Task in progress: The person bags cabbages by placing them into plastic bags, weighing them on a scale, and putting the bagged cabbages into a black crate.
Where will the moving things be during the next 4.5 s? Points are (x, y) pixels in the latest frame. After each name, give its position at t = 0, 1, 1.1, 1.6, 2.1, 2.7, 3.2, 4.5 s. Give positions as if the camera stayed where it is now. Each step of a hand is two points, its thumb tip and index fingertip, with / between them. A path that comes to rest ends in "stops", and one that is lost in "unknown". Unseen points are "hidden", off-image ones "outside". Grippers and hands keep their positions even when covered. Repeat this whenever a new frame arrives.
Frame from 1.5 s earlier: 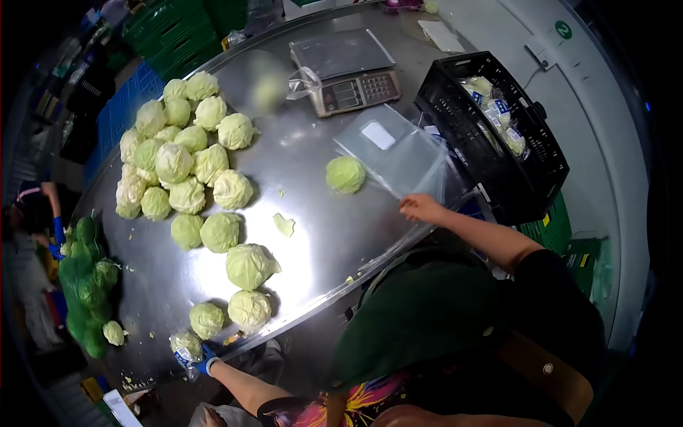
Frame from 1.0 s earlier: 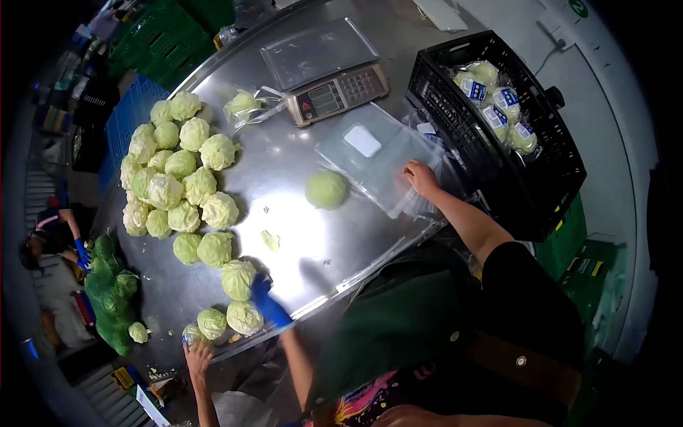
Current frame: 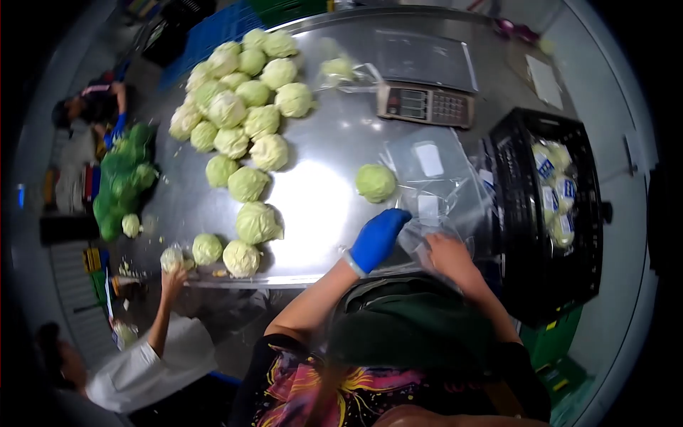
pale white-green cabbage: (270, 153) (280, 157) (306, 178) (372, 244) (361, 247) (325, 258) (317, 288) (343, 279)
clear plastic bag with label: (432, 222) (271, 240) (269, 239) (276, 247) (328, 236) (332, 277) (328, 310) (352, 308)
left hand: (396, 227)/(405, 218) (268, 281)/(264, 257) (260, 276)/(254, 258) (272, 261)/(267, 236) (333, 270)/(337, 238) (308, 281)/(319, 257) (315, 319)/(312, 301) (336, 330)/(326, 313)
right hand: (431, 250)/(429, 241) (279, 155)/(285, 143) (311, 172)/(307, 171) (389, 231)/(361, 229) (357, 253)/(367, 230) (358, 250)/(364, 248) (334, 304)/(333, 288) (347, 348)/(346, 341)

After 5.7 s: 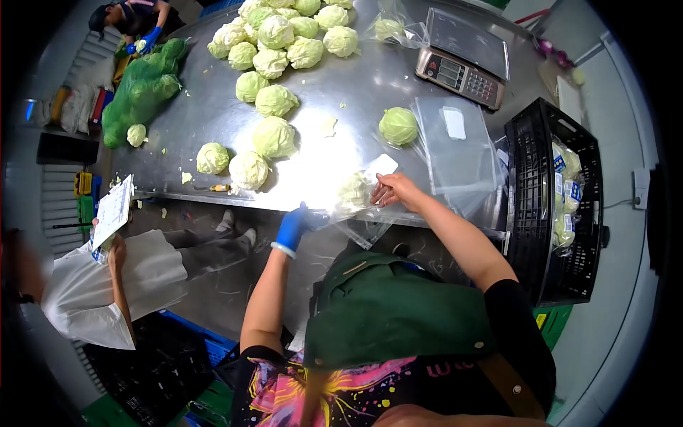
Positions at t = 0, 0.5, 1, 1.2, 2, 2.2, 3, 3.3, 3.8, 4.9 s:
small green cabbage: (398, 126) (398, 126) (398, 126) (398, 126) (396, 121) (412, 115) (475, 41) (475, 41) (475, 41) (397, 171)
pale white-green cabbage: (353, 193) (329, 175) (290, 137) (180, 117) (184, 147) (202, 99) (202, 99) hidden hidden hidden
clear plastic bag with label: (348, 205) (304, 166) (270, 128) (162, 103) (186, 144) (203, 98) (203, 98) hidden hidden hidden
clear plastic bag with label: (378, 184) (378, 184) (378, 184) (378, 184) (378, 184) (378, 184) (396, 169) (401, 165) (391, 137) (393, 145)
left hand: (305, 207)/(317, 211) (311, 204)/(311, 196) (291, 158)/(307, 159) (209, 156)/(221, 139) (163, 173)/(162, 170) (239, 183)/(233, 175) (390, 153)/(384, 138) (386, 154)/(388, 152) (357, 110)/(359, 106) (382, 158)/(400, 130)
right hand: (377, 180)/(373, 193) (350, 206)/(335, 180) (329, 127)/(329, 137) (256, 128)/(256, 122) (388, 122)/(404, 102) (416, 104)/(423, 99) (481, 67)/(489, 57) (433, 163)/(433, 161) (433, 129)/(433, 123) (413, 156)/(409, 145)

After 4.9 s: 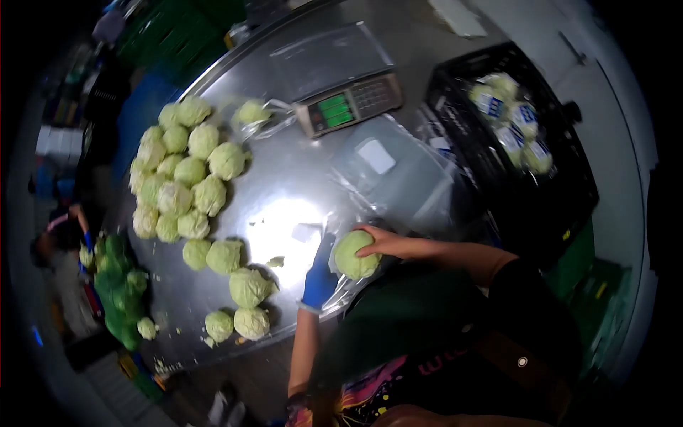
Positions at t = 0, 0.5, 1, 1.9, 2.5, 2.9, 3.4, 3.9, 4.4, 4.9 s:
small green cabbage: (356, 254) (349, 261) (345, 271) (345, 271) (345, 271) (355, 275) (347, 292) (356, 272) (540, 187) (526, 173)
clear plastic bag with label: (336, 243) (361, 263) (360, 292) (371, 312) (373, 307) (357, 278) (344, 296) (349, 274) (540, 179) (525, 170)
left hand: (335, 270)/(331, 239) (343, 293)/(353, 262) (341, 330)/(343, 324) (365, 346)/(348, 336) (359, 346)/(360, 334) (332, 303)/(337, 297) (313, 316)/(299, 310) (317, 276)/(330, 272) (364, 266)/(357, 246) (357, 251)/(337, 237)
right hand: (357, 254)/(349, 235) (370, 272)/(370, 246) (403, 302)/(409, 296) (404, 369)/(400, 362) (410, 299)/(397, 294) (378, 262)/(380, 268) (366, 299)/(334, 295) (365, 249)/(356, 256) (565, 183)/(540, 168) (532, 172)/(524, 173)

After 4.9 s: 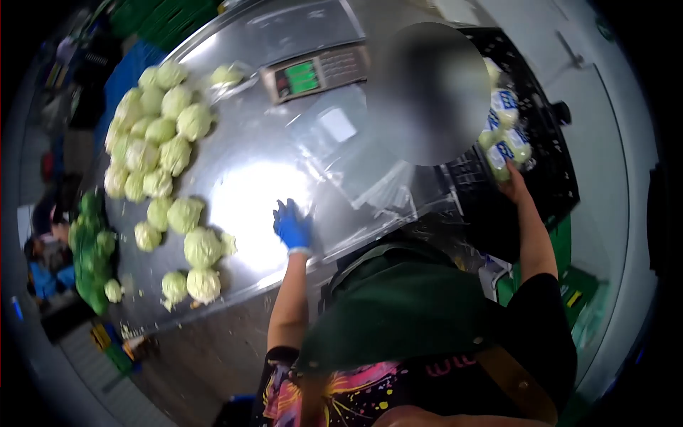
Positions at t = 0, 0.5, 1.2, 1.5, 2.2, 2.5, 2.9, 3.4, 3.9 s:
small green cabbage: (501, 160) (480, 170) hidden hidden hidden hidden hidden hidden hidden
large green cabbage: (203, 248) (203, 248) (201, 250) (203, 243) (294, 235) (308, 230) (320, 222) (282, 224) (260, 260)
clear plastic bag with label: (501, 158) (480, 170) hidden hidden hidden hidden hidden hidden hidden
clear plastic bag with label: (350, 144) (272, 204) (309, 189) (300, 194) (275, 205) (271, 212) (285, 218) (284, 221) (285, 247)
left hand: (309, 218)/(289, 202) (287, 248)/(285, 240) (295, 231)/(290, 217) (281, 245)/(284, 240) (267, 237)/(267, 223) (280, 253)/(258, 222) (302, 252)/(283, 223) (284, 265)/(267, 235) (237, 291)/(236, 268)
right hand: (507, 159)/(499, 161) (454, 166)/(452, 150) (207, 274)/(180, 255) (203, 265)/(180, 245) (273, 215)/(266, 229) (300, 246)/(287, 209) (308, 231)/(317, 205) (285, 214)/(286, 197) (277, 241)/(287, 244)

